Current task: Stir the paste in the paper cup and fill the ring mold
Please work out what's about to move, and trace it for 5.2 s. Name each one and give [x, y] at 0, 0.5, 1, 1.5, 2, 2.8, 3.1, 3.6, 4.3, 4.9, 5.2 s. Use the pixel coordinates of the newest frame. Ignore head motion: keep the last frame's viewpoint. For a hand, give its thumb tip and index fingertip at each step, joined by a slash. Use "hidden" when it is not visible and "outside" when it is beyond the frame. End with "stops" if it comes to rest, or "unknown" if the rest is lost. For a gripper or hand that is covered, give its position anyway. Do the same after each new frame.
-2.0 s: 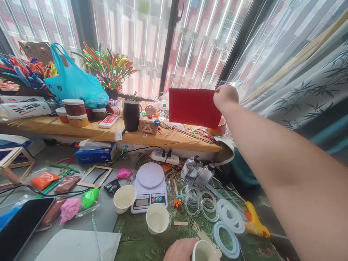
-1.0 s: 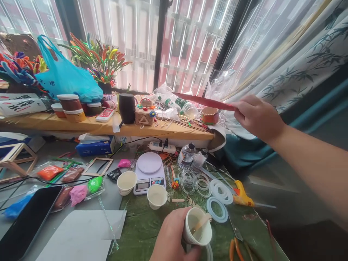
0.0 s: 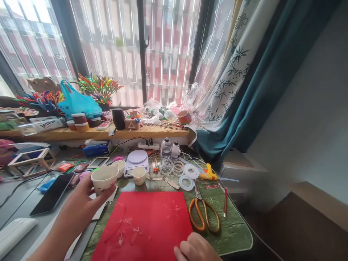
red mat: [153, 169] [145, 216] [149, 214] [149, 219] stops
paper cup of paste: [104, 180] [121, 203] [128, 193] [123, 194] [124, 193] [126, 192] [127, 193] [130, 193] [135, 189] [145, 187] [147, 188]
wooden stir stick: [141, 196] [126, 201] [131, 192] [126, 192] [127, 190] [129, 190] [130, 190] [133, 191] [138, 188] [145, 186] [148, 188]
translucent white ring mold: [191, 171] [191, 171] [191, 171] [191, 201] [150, 202] [155, 206] [155, 206] [155, 206] [155, 206] [155, 206] [160, 203]
left hand: [118, 185]/[111, 175] [124, 208]/[124, 193] [132, 198]/[131, 186] [128, 197]/[125, 186] [129, 197]/[127, 186] [131, 195]/[129, 185] [132, 196]/[129, 185] [135, 198]/[133, 187] [138, 196]/[139, 182] [150, 192]/[147, 179] [150, 194]/[149, 181]

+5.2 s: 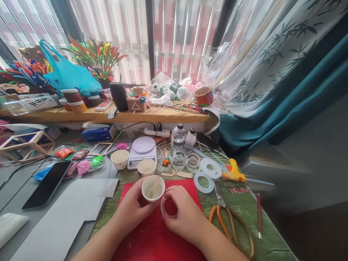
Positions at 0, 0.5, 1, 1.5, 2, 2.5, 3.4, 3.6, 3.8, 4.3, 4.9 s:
paper cup of paste: [153, 189] [155, 194] [154, 195] [157, 198] [158, 198] [159, 196] stops
wooden stir stick: [154, 188] [156, 195] [155, 196] [158, 196] [165, 191] [163, 186] [163, 193] [163, 188] [163, 189] [165, 187] [165, 192]
left hand: [157, 197]/[156, 179] [156, 203]/[159, 185] [153, 205]/[157, 184] [151, 207]/[160, 188] [150, 206]/[161, 186] [149, 204]/[162, 183] [151, 202]/[161, 184] [152, 200]/[162, 183] [151, 201]/[161, 183] [152, 202]/[162, 184] [154, 203]/[163, 185]
right hand: [166, 217]/[162, 202] [165, 223]/[161, 205] [170, 214]/[165, 202] [165, 191]/[172, 195] [172, 188]/[182, 199] [171, 187]/[180, 197] [170, 190]/[178, 200] [171, 187]/[177, 198] [172, 187]/[177, 198] [173, 188]/[179, 198] [172, 189]/[178, 200]

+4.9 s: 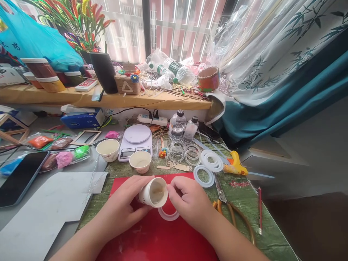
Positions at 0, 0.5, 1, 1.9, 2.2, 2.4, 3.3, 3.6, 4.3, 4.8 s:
wooden stir stick: [160, 191] [161, 188] [159, 194] [159, 194] [159, 191] [160, 182] [160, 183] [159, 184] [156, 187] [156, 191]
left hand: [147, 202]/[158, 182] [148, 202]/[158, 184] [146, 203]/[155, 182] [144, 201]/[154, 181] [143, 200]/[154, 181] [143, 200]/[154, 182] [144, 199]/[154, 181] [143, 199]/[152, 180] stops

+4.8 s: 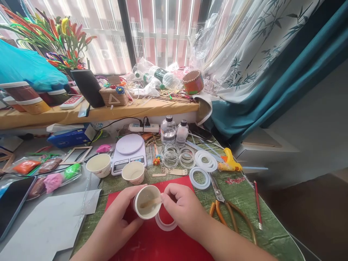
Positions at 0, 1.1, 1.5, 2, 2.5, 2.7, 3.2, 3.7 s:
wooden stir stick: [152, 202] [155, 196] [153, 193] [153, 206] [150, 204] [154, 193] [156, 195] [153, 201]
right hand: [161, 196]/[168, 206] [164, 196]/[173, 206] [164, 189]/[168, 200] [162, 202]/[170, 211] [161, 200]/[168, 212] [163, 197]/[174, 208] stops

